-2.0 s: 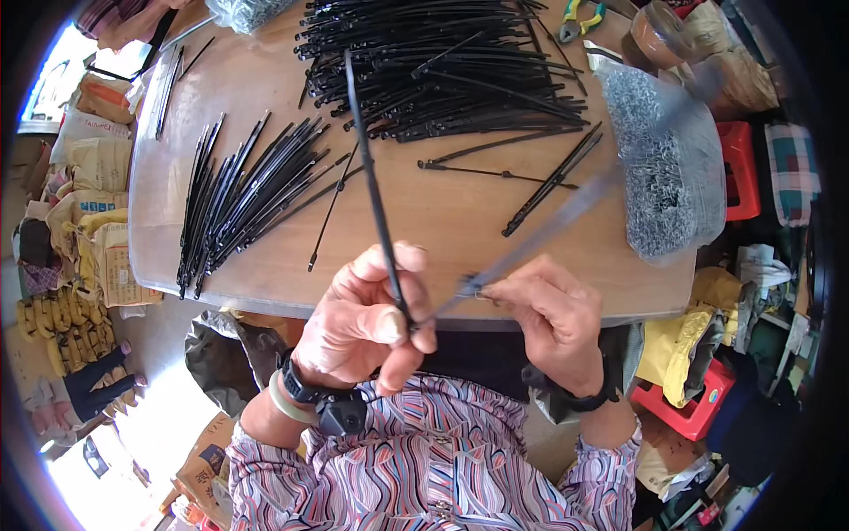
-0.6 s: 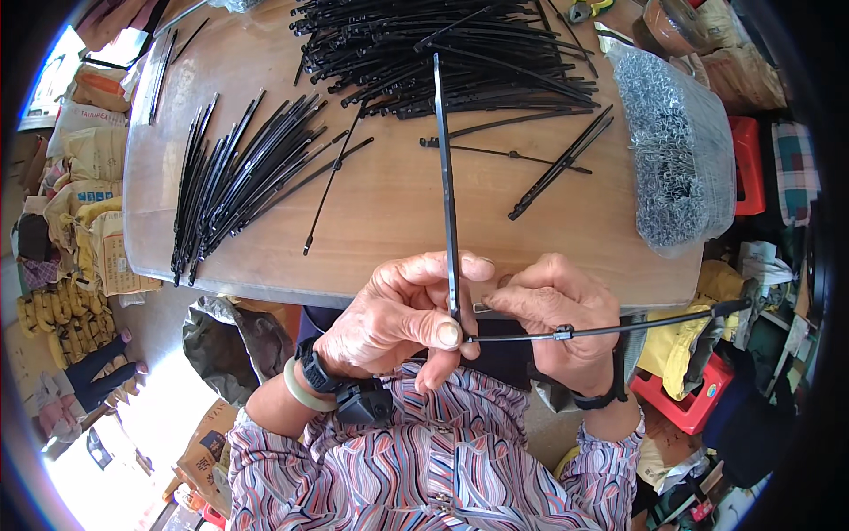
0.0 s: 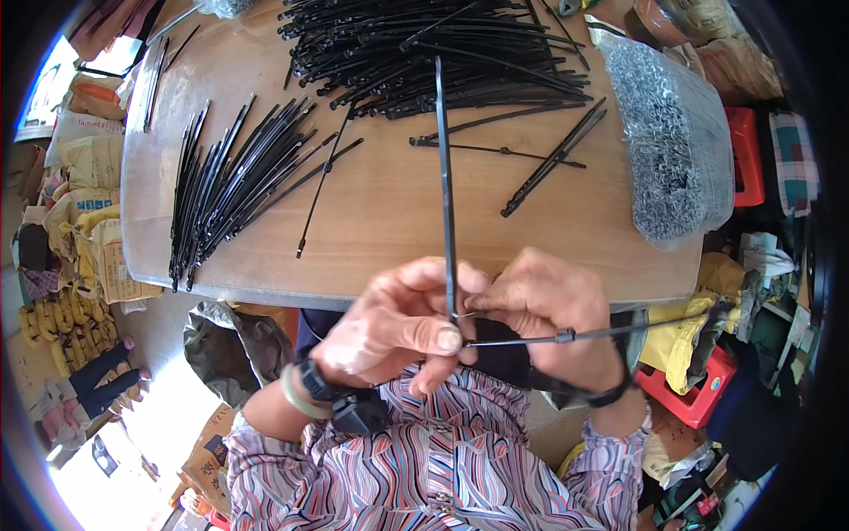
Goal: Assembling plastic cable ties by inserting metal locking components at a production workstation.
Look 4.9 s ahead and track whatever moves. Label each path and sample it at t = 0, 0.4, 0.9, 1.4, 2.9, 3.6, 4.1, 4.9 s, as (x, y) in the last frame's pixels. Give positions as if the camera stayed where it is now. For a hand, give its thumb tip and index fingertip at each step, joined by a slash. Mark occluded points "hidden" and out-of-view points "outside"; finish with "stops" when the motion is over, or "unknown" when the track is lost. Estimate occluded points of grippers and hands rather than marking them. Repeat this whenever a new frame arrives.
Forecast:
black hinged plastic rib: (458, 329) (458, 310) (507, 282) (306, 191) stops
black hinged plastic rib: (497, 134) (497, 134) (497, 134) (497, 134) (401, 238) (440, 297) (462, 300) (435, 327)
thin metal wire: (471, 313) (470, 277) hidden hidden hidden hidden hidden hidden
thin metal wire: hidden hidden hidden hidden (657, 147) (453, 286) (468, 289) (473, 286)
left hand: (449, 334)/(478, 271) (405, 310)/(441, 286) (469, 301)/(498, 281) (278, 214)/(291, 172) (400, 320)/(406, 264) (434, 313)/(447, 244) (457, 320)/(467, 259) (413, 342)/(447, 261)
right hand: (492, 316)/(480, 308) (528, 277)/(515, 257) (542, 294)/(536, 266) (660, 224)/(666, 200) (683, 170)/(673, 152) (492, 284)/(476, 273) (495, 301)/(472, 289) (508, 288)/(487, 277)

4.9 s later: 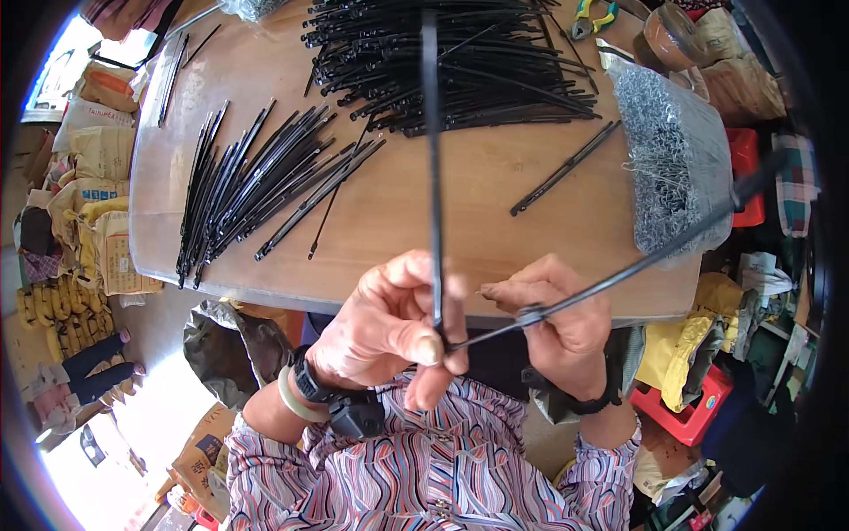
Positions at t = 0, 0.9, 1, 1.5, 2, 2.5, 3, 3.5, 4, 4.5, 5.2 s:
black hinged plastic rib: (444, 332) (466, 320) (464, 321) (447, 311) (511, 262) (514, 272) (268, 201) stops
black hinged plastic rib: (565, 167) (565, 167) (565, 167) (565, 167) (565, 167) (565, 167) (565, 167) (539, 163) (453, 308) (439, 324) (465, 318)
thin metal wire: (480, 295) (473, 307) (470, 317) (471, 311) (475, 282) hidden hidden hidden hidden hidden hidden
thin metal wire: hidden hidden hidden hidden hidden hidden hidden (589, 271) (471, 303) (448, 302) (471, 285)
left hand: (424, 345)/(458, 269) (450, 331)/(481, 274) (449, 330)/(479, 273) (439, 333)/(459, 288) (454, 300)/(478, 266) (430, 305)/(460, 281) (451, 251)/(456, 222) (478, 178)/(477, 172) (456, 313)/(466, 243) (440, 330)/(464, 265) (412, 310)/(439, 284)
right hand: (512, 298)/(494, 286) (498, 313)/(478, 305) (501, 315)/(481, 306) (510, 313)/(493, 303) (535, 291)/(527, 266) (509, 291)/(504, 261) (680, 169)/(680, 152) (595, 293)/(594, 278) (499, 313)/(488, 299) (492, 313)/(463, 303) (539, 290)/(517, 271)

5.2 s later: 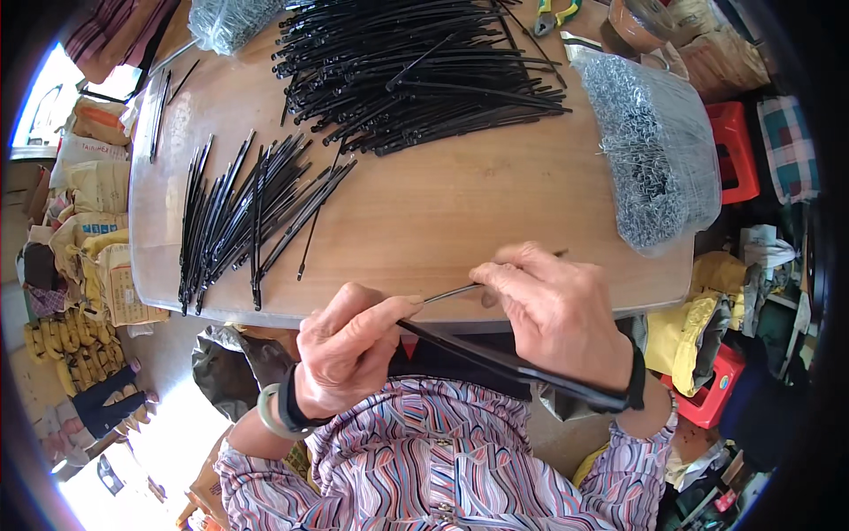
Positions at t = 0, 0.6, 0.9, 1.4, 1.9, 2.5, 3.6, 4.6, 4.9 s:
black hinged plastic rib: (444, 325) (528, 313) (252, 216) hidden hidden hidden hidden hidden hidden
black hinged plastic rib: hidden hidden hidden hidden (379, 100) (380, 170) (450, 316) (461, 325) (487, 345)
bunch of assembled black ribs: (232, 212) (232, 212) (232, 212) (222, 199) (220, 207) stops
single thin black rib: (320, 206) (320, 206) (320, 206) (295, 180) (297, 176) stops
thin metal wire: (448, 293) (484, 303) hidden hidden hidden hidden hidden hidden hidden
thin metal wire: hidden hidden hidden hidden (656, 190) hidden (449, 306) (469, 312) (478, 319)
left hand: (395, 321)/(414, 294) (434, 329)/(468, 310) (251, 275)/(245, 250) (249, 231)/(246, 183) (328, 133)/(330, 122) (325, 263)/(340, 271) (448, 323)/(476, 260) (448, 319)/(482, 267) (418, 345)/(451, 326)
right hand: (517, 292)/(492, 275) (511, 309)/(500, 283) (531, 298)/(530, 252) (517, 305)/(505, 283) (668, 205)/(666, 189) (579, 319)/(562, 298) (488, 304)/(465, 295) (488, 316)/(479, 293) (510, 314)/(495, 305)

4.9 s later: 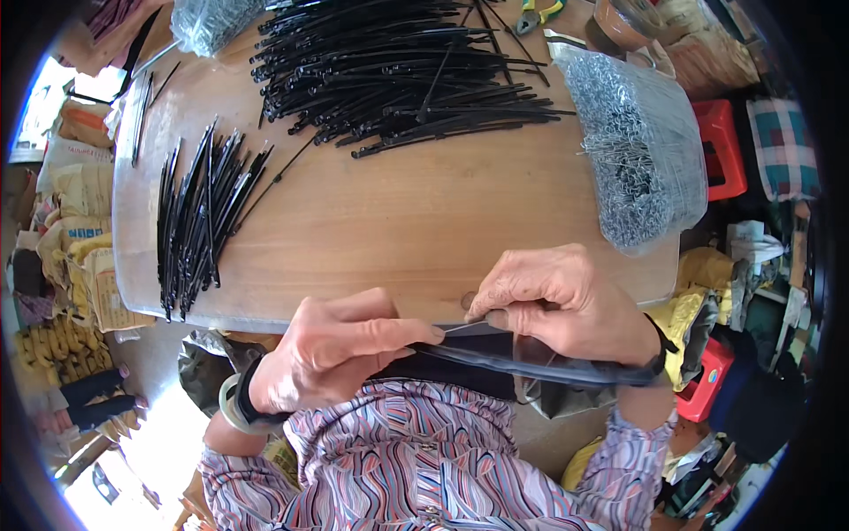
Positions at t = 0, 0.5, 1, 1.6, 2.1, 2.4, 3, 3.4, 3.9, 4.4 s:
black hinged plastic rib: (471, 352) (465, 265) (384, 266) hidden hidden hidden hidden hidden hidden hidden
black hinged plastic rib: hidden hidden hidden (442, 64) (373, 299) (410, 326) (402, 334) (424, 329) (404, 332) (423, 333)
thin metal wire: (460, 325) (446, 300) hidden hidden hidden hidden hidden hidden hidden hidden
thin metal wire: hidden hidden hidden (689, 185) (455, 269) (423, 314) (452, 299) (429, 314) (446, 297) (426, 317)
left hand: (400, 352)/(433, 333) (431, 307)/(443, 290) (330, 312)/(352, 279) (401, 120)/(417, 99) (362, 296)/(380, 226) (410, 333)/(428, 261) (381, 328)/(408, 243) (422, 337)/(442, 263) (389, 326)/(414, 242) (417, 336)/(442, 268)
right hand: (494, 320)/(478, 311) (486, 313)/(473, 289) (522, 274)/(519, 239) (690, 187)/(697, 173) (467, 302)/(453, 287) (444, 325)/(424, 308) (474, 298)/(456, 292) (457, 313)/(434, 301) (472, 294)/(452, 286) (455, 315)/(432, 308)

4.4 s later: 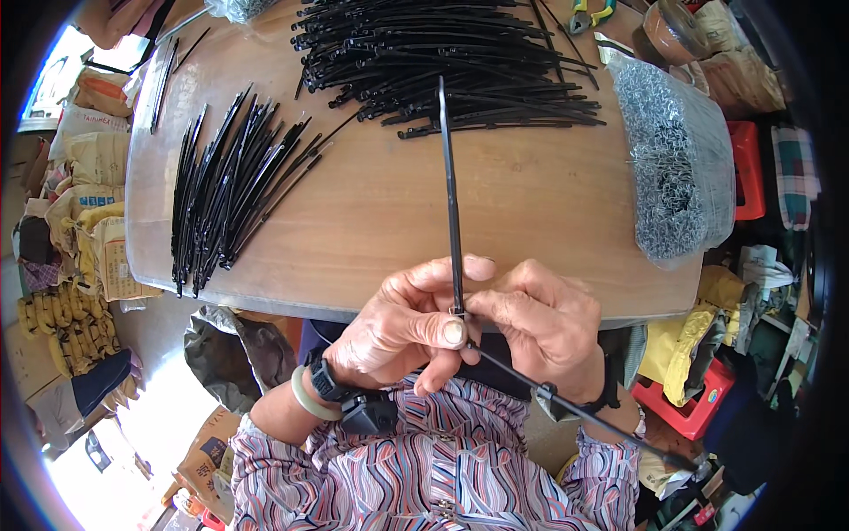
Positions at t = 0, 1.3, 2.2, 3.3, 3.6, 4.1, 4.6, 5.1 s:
black hinged plastic rib: (462, 325) (470, 325) (492, 258) hidden hidden hidden hidden hidden
black hinged plastic rib: hidden hidden hidden hidden (503, 106) (494, 111) (461, 322) (467, 326)
thin metal wire: (464, 309) (477, 306) (499, 293) hidden hidden hidden hidden hidden
thin metal wire: hidden hidden hidden (671, 177) (744, 230) (628, 277) (481, 317) (476, 318)
left hand: (458, 328)/(485, 260) (456, 327)/(482, 275) (483, 301)/(496, 287) (378, 190)/(392, 134) (449, 121)/(462, 101) (441, 106)/(451, 98) (451, 337)/(468, 285) (463, 337)/(487, 286)
right hand: (493, 309)/(473, 301) (505, 305)/(491, 297) (543, 305)/(533, 275) (683, 198)/(683, 181) (728, 217)/(731, 201) (781, 295)/(779, 281) (499, 322)/(494, 310) (504, 317)/(496, 303)

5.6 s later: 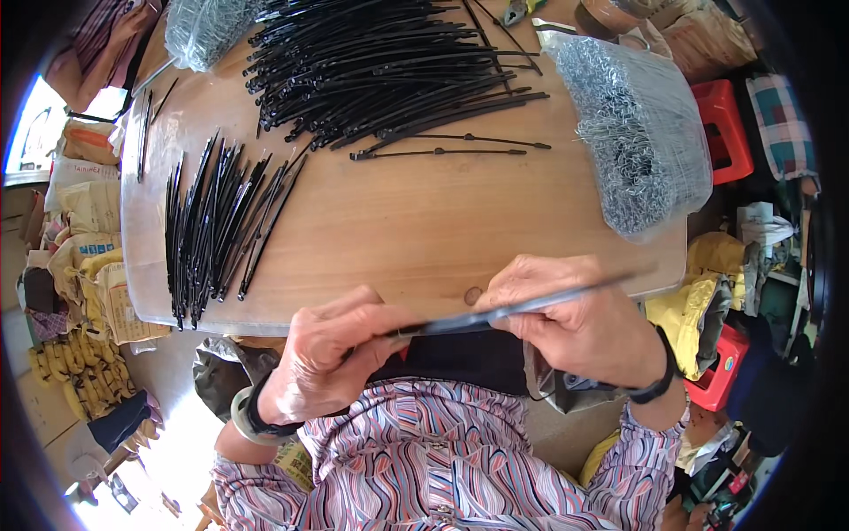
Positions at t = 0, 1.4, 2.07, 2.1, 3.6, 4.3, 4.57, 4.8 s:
black hinged plastic rib: (439, 150) (444, 147) (394, 128) (377, 134) (441, 342) (446, 346) (437, 345) (447, 347)
thin metal wire: hidden (711, 130) (554, 278) (541, 286) (449, 333) (452, 340) stops
left hand: (402, 343)/(416, 324) (359, 198)/(369, 152) (303, 177)/(305, 159) (299, 193)/(300, 171) (430, 355)/(463, 279) (442, 362)/(471, 286) (425, 356)/(462, 281) (437, 358)/(469, 283)
right hand: (504, 321)/(487, 312) (699, 132)/(705, 125) (588, 287)/(576, 275) (568, 293)/(558, 279) (479, 322)/(457, 316) (480, 333)/(463, 324) (489, 341)/(469, 329) (485, 332)/(466, 319)

